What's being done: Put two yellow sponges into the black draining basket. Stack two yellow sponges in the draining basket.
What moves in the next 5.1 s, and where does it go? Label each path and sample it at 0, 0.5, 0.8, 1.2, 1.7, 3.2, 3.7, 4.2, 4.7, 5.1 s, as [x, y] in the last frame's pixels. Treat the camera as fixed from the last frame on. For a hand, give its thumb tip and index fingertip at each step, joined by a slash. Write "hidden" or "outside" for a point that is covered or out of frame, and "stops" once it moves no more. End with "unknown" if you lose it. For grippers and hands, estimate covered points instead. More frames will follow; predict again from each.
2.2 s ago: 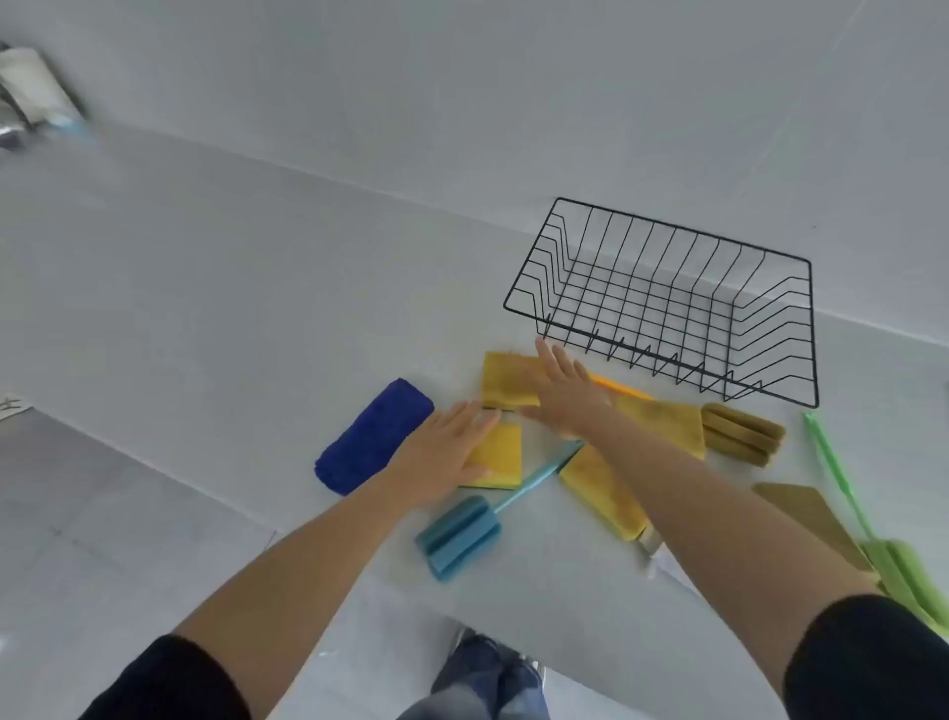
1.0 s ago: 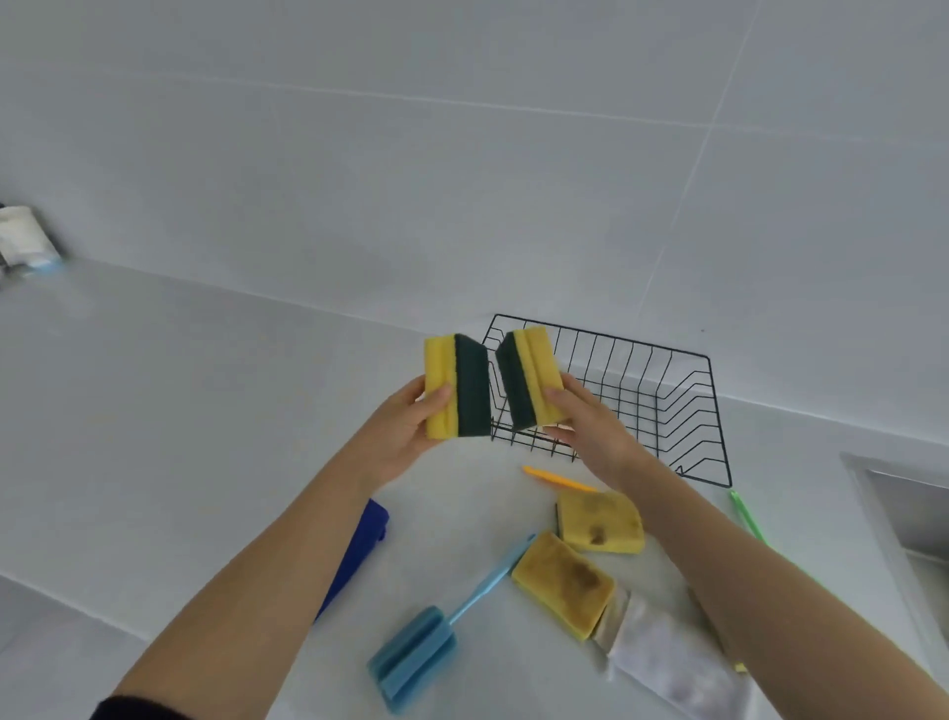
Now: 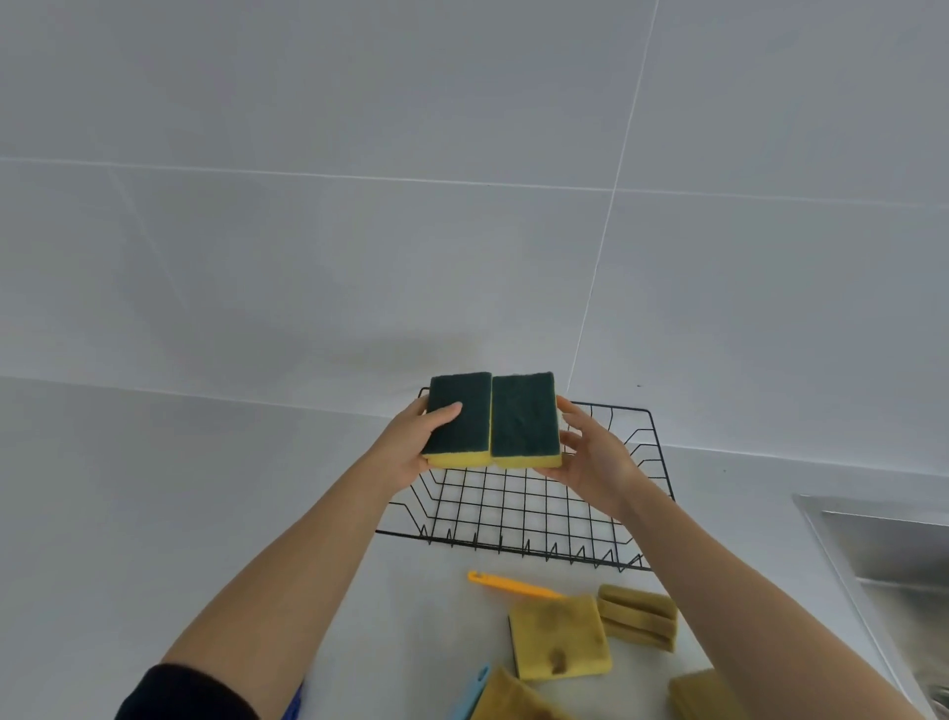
yellow sponge with dark green pad: [458, 419] [469, 451] [466, 451] [468, 453] [470, 454] [465, 466] stops
yellow sponge with dark green pad: [525, 419] [520, 452] [512, 454] [511, 455] [510, 455] [511, 467] stops
stained yellow sponge with green pad: [515, 701] [515, 701] [515, 701] [515, 701] [515, 701] [515, 701] outside [532, 682] [527, 527] [498, 443]
stained yellow sponge with green pad: [559, 637] [559, 637] [559, 637] [559, 637] [559, 637] [559, 637] [541, 634] [556, 612] [588, 552] [561, 486]
left hand: [461, 408]/[460, 397] [471, 439]/[454, 430] [466, 434]/[451, 426] [465, 440]/[452, 426] [467, 437]/[451, 423] outside/[537, 677] outside outside/[534, 641] [500, 520]/[518, 515] [481, 430]/[499, 430]
right hand: [553, 418]/[541, 399] [527, 454]/[534, 437] [520, 455]/[523, 443] [520, 455]/[524, 445] [516, 452]/[519, 449] [550, 672]/[565, 576] [556, 667]/[533, 589] [568, 662]/[551, 578] [570, 538]/[575, 509] [561, 466]/[564, 466]

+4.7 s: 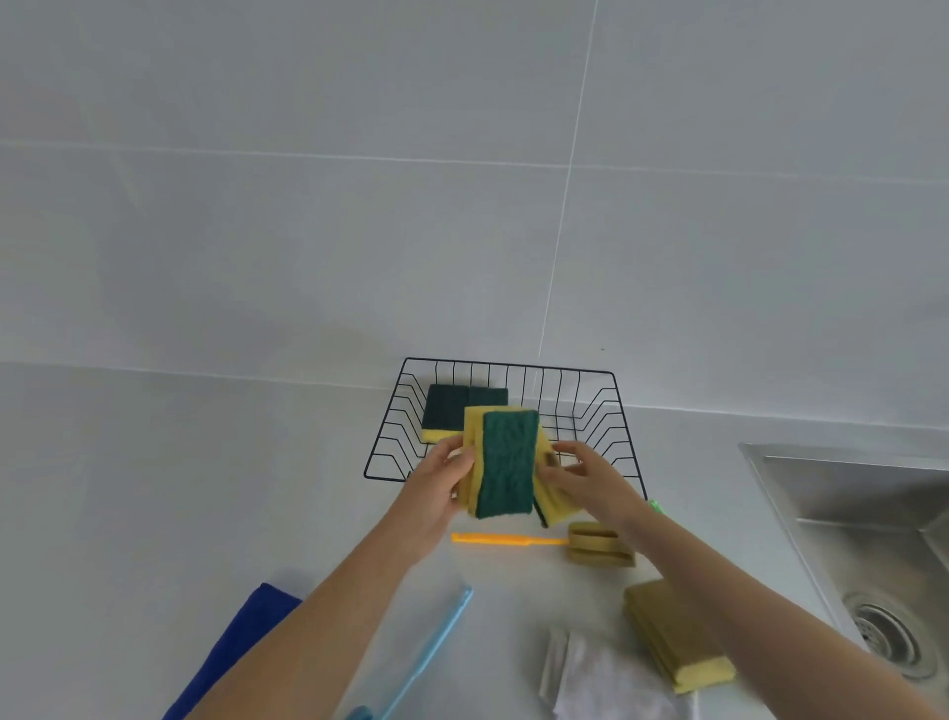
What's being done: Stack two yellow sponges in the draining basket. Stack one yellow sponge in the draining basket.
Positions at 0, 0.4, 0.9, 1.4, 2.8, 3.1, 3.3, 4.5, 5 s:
stained yellow sponge with green pad: [500, 462] [472, 388] [448, 373] [443, 375] hidden [447, 403] stops
stained yellow sponge with green pad: [553, 482] [529, 428] [517, 376] [487, 390] [491, 400] stops
brownish yellow sponge with green pad: [678, 634] [678, 634] [678, 634] [678, 634] [678, 634] [678, 634] [678, 634] [677, 615] [648, 449]
left hand: [474, 447]/[490, 443] [457, 375]/[474, 378] [441, 365]/[450, 374] [435, 369]/[431, 377] [510, 343]/[487, 299] [585, 400]/[568, 336] [638, 480]/[626, 407] [685, 606]/[675, 574] [619, 422]/[596, 395]
right hand: [536, 464]/[541, 445] [528, 405]/[531, 410] [534, 376]/[514, 376] [505, 391]/[503, 369] [517, 362]/[540, 322] [591, 400]/[621, 387] [649, 486]/[692, 429] [668, 645]/[695, 588] [673, 461]/[653, 441]

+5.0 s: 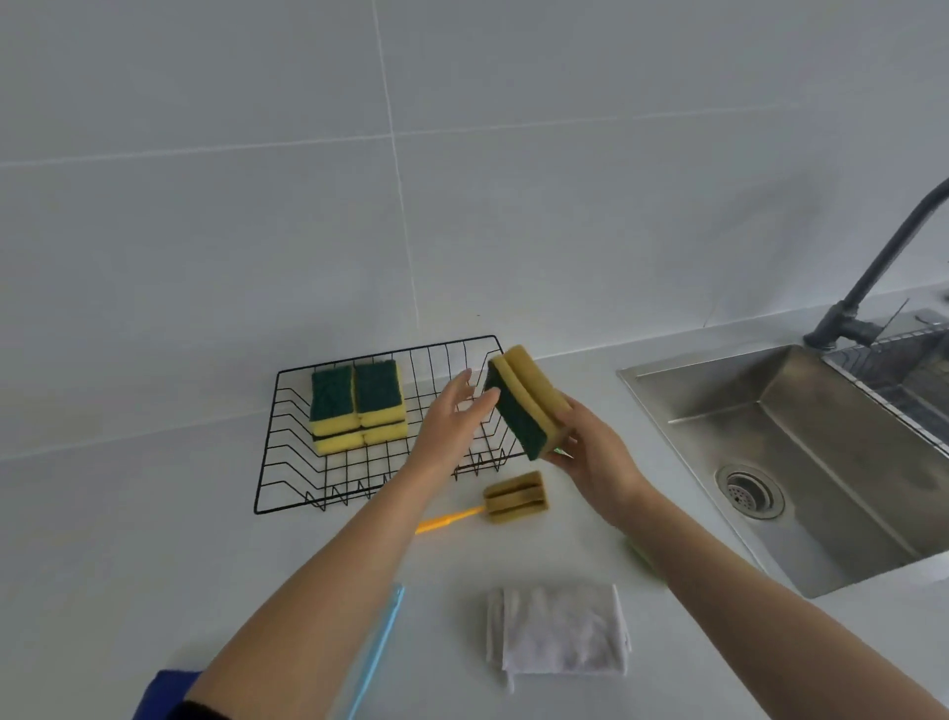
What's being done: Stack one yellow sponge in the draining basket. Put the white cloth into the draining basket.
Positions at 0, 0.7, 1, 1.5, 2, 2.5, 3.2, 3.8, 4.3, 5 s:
brownish yellow sponge with green pad: [528, 402] [354, 335] [348, 338] [352, 379] stops
white folded cloth: [559, 629] [559, 629] [559, 629] [559, 629] [559, 629] [559, 629] [559, 629] [559, 629] [560, 639] [527, 545]
left hand: [497, 384]/[474, 363] [332, 342]/[320, 326] [329, 334]/[317, 326] [337, 372]/[333, 369] [332, 360]/[324, 364] [337, 316]/[308, 264] [490, 465]/[459, 403] [529, 595]/[520, 531] [543, 627]/[537, 571] [511, 545]/[483, 532]
right hand: [550, 407]/[531, 393] [374, 335]/[366, 303] [355, 322]/[346, 318] [358, 369]/[353, 377] [360, 357]/[358, 373] [343, 321]/[374, 277] [507, 478]/[520, 397] [569, 607]/[565, 527] [571, 629]/[580, 564] [545, 539]/[557, 522]

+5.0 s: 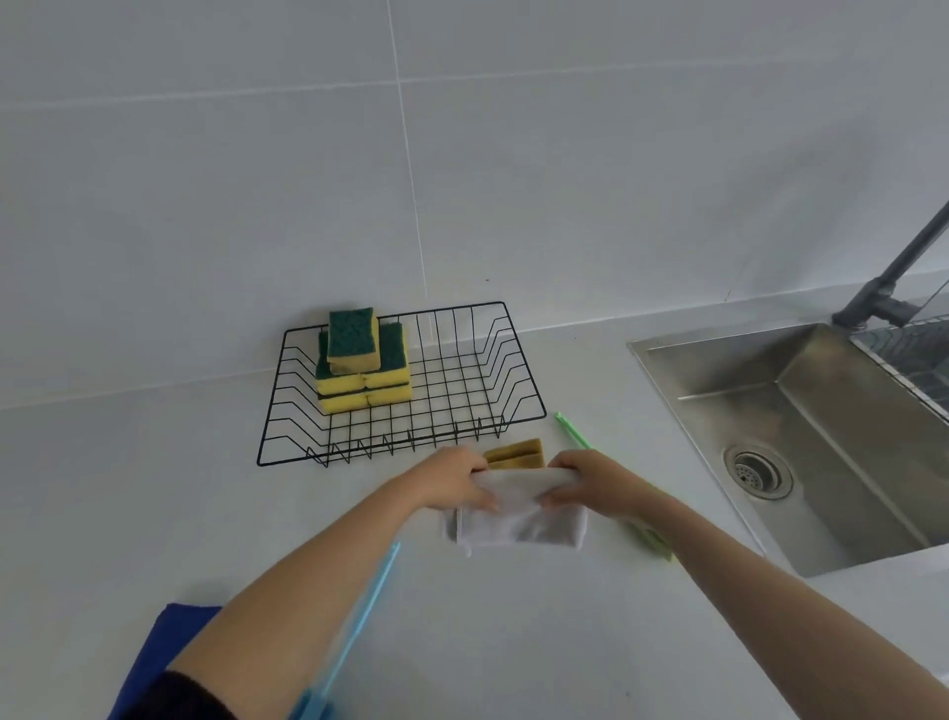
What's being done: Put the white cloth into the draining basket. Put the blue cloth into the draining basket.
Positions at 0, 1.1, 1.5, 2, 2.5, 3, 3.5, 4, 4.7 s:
white folded cloth: [519, 508] [452, 338] [451, 351] [453, 357] [446, 364] stops
blue folded cloth: [166, 646] [166, 646] [166, 646] [166, 646] [166, 646] [166, 646] [166, 646] [166, 646] [166, 696]
left hand: [504, 507]/[476, 493] [442, 342]/[441, 339] [433, 350]/[433, 351] [430, 341]/[430, 346] [425, 293]/[414, 250] [328, 333]/[289, 271] [151, 496]/[96, 437] [82, 679]/[1, 637] outside/[92, 694]
right hand: [537, 503]/[551, 488] [469, 333]/[476, 325] [470, 341]/[473, 342] [473, 345]/[471, 336] [455, 309]/[469, 269] [383, 348]/[404, 287] [222, 508]/[241, 409] [85, 665]/[112, 551] [165, 668]/[137, 616]

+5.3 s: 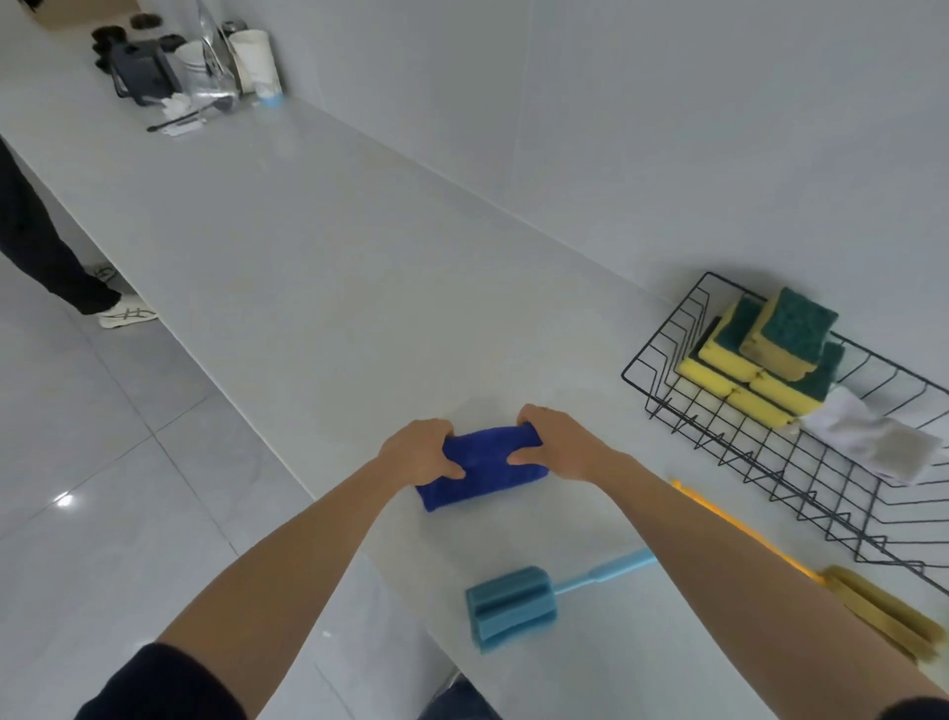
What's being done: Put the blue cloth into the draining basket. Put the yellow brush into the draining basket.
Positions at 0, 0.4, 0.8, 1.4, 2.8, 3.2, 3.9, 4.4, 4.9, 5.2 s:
blue folded cloth: [482, 465] [637, 416] [879, 428] [923, 434] [903, 421] stops
yellow sponge brush with orange handle: [808, 573] [808, 573] [808, 573] [808, 573] [808, 573] [808, 573] [808, 573] [808, 573] [800, 570] [830, 575]
left hand: [463, 472]/[448, 453] [620, 412]/[610, 392] [873, 409]/[877, 383] [929, 408]/[923, 396] [931, 383]/outside outside [883, 546]/[927, 471] [692, 574]/[728, 537] [724, 513]/[728, 510] [758, 522]/[750, 510]
right hand: [507, 453]/[522, 438] [688, 411]/[703, 400] outside outside outside outside outside [876, 658]/[940, 624] [869, 619]/[891, 584] [903, 627]/[925, 598]

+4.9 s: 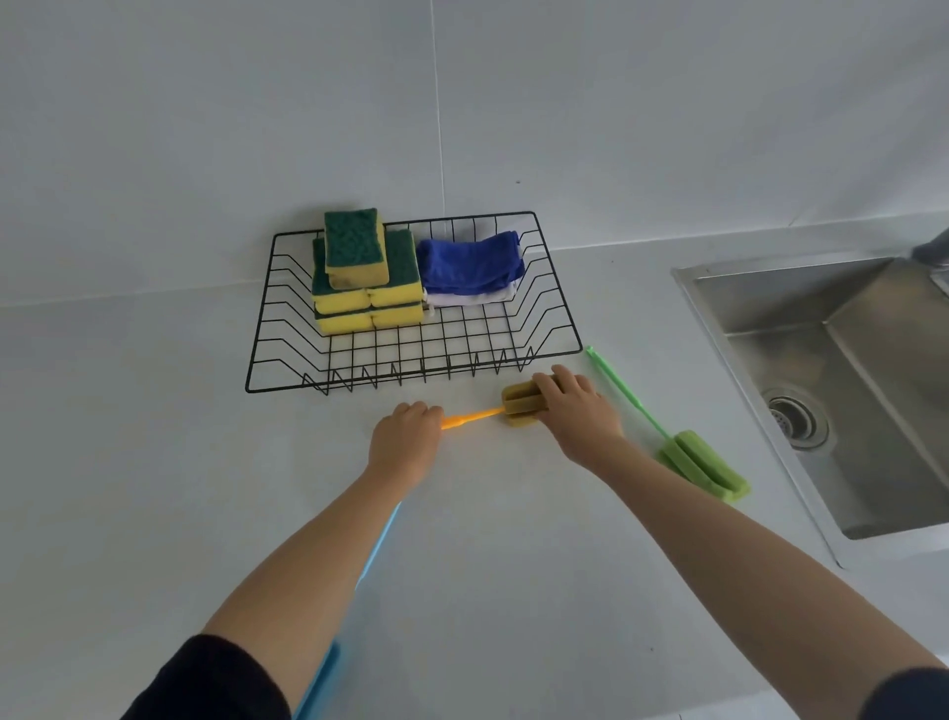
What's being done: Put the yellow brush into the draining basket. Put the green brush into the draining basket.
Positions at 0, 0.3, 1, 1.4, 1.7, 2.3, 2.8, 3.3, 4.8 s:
yellow sponge brush with orange handle: [491, 413] [493, 407] [453, 309] [446, 323] [443, 327] [441, 312] stops
green sponge brush: [666, 436] [666, 436] [666, 436] [666, 436] [666, 436] [666, 436] [666, 436] [666, 436] [496, 283]
left hand: [424, 420]/[431, 413] [434, 412]/[430, 404] [390, 313]/[391, 310] [381, 326]/[386, 332] [383, 331]/[387, 335] [426, 275]/[415, 278] [577, 269]/[569, 176] [636, 389]/[669, 343] [435, 268]/[430, 270]
right hand: [537, 408]/[535, 373] [544, 402]/[544, 370] [512, 304]/[506, 275] [501, 329]/[488, 292] [497, 333]/[484, 299] [472, 288]/[485, 237] [625, 250]/[658, 173] [720, 394]/[778, 344] [559, 283]/[543, 247]

